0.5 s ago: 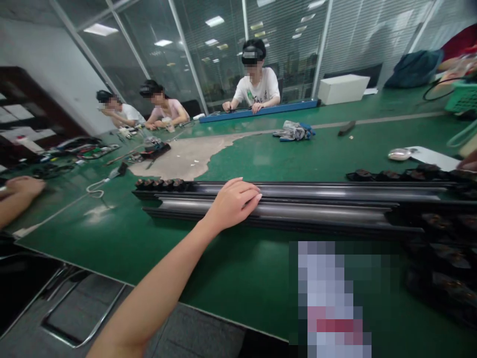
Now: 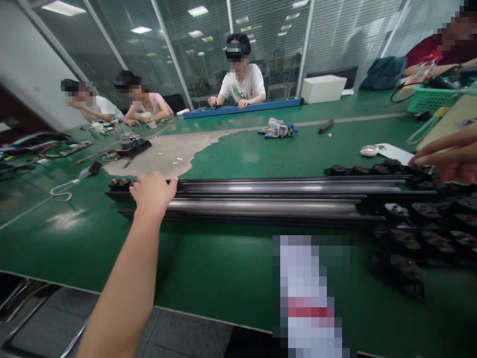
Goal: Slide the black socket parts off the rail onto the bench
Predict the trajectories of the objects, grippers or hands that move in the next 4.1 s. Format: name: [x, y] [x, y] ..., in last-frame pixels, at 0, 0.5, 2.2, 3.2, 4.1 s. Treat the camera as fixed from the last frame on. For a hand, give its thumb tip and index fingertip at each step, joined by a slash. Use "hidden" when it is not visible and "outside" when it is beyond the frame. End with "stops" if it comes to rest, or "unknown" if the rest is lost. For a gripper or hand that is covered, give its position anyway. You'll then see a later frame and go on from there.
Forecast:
black socket part: hidden hidden [240, 184] [271, 187] [353, 183]
left hand: [177, 178]/[161, 180] [189, 177]/[179, 179] [232, 184]/[234, 184] [239, 191]/[242, 192] [240, 192]/[242, 191]
right hand: [412, 162]/[412, 171] [399, 155]/[407, 166] [356, 163]/[364, 161] [265, 187]/[264, 182] [346, 185]/[341, 180]

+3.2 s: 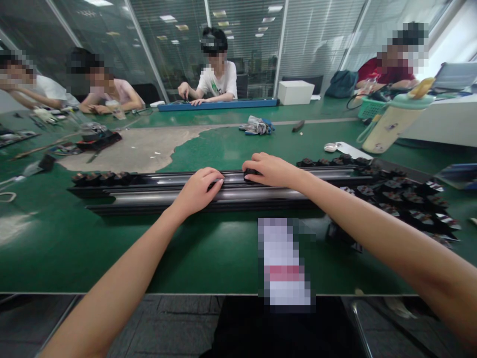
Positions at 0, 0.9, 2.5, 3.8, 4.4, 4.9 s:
black socket part: [251, 175] [315, 170] [368, 170] hidden hidden hidden
black socket part: [123, 178] [123, 178] [123, 178] hidden hidden [184, 176]
right hand: [247, 178]/[245, 174] [311, 174]/[308, 170] [375, 173]/[360, 166] [361, 161]/[356, 158] [355, 164]/[353, 160] [351, 166]/[347, 163]

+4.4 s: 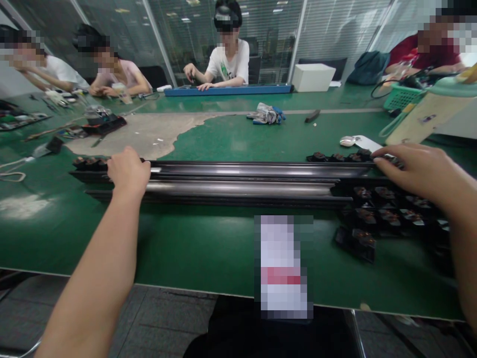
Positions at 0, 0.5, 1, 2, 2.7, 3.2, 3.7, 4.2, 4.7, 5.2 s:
black socket part: hidden [180, 166] [243, 166] [267, 164] [348, 164] [374, 165] [390, 165] [406, 164] [396, 162] [394, 163]
right hand: [376, 162]/[372, 157] [370, 163]/[365, 160] [356, 165]/[348, 161] [263, 169]/[261, 167] [341, 167]/[338, 164] [368, 166]/[363, 163] unknown

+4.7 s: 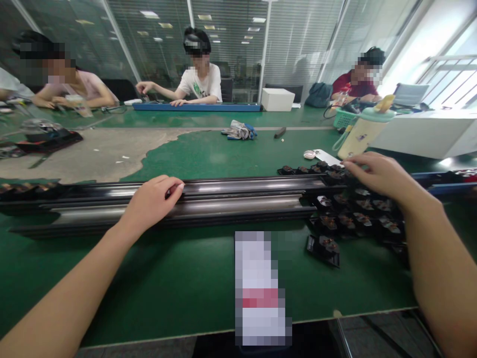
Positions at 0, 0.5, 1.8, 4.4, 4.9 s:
left hand: [182, 188]/[183, 190] [182, 188]/[182, 189] [196, 196]/[184, 200] [109, 177]/[67, 179] [133, 181]/[121, 181]
right hand: [343, 168]/[339, 168] [335, 178]/[341, 175] [347, 175]/[349, 175] [351, 172]/[351, 174] [351, 170]/[352, 171]

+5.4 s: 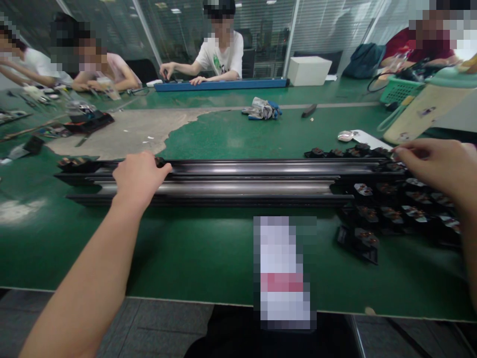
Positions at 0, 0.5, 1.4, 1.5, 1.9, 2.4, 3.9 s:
black socket part: [160, 164] [198, 165] [244, 165] [244, 165] [244, 162] [246, 159] [406, 156]
left hand: [171, 167]/[154, 166] [205, 159]/[195, 165] [222, 177]/[232, 174] [218, 171]/[223, 172] [208, 166]/[207, 171] [209, 168]/[208, 173] [209, 167]/[207, 177]
right hand: [396, 154]/[397, 156] [394, 154]/[394, 156] [363, 148]/[357, 150] [336, 149]/[328, 150] [241, 167]/[228, 149] [241, 164]/[243, 159] [399, 162]/[396, 156]

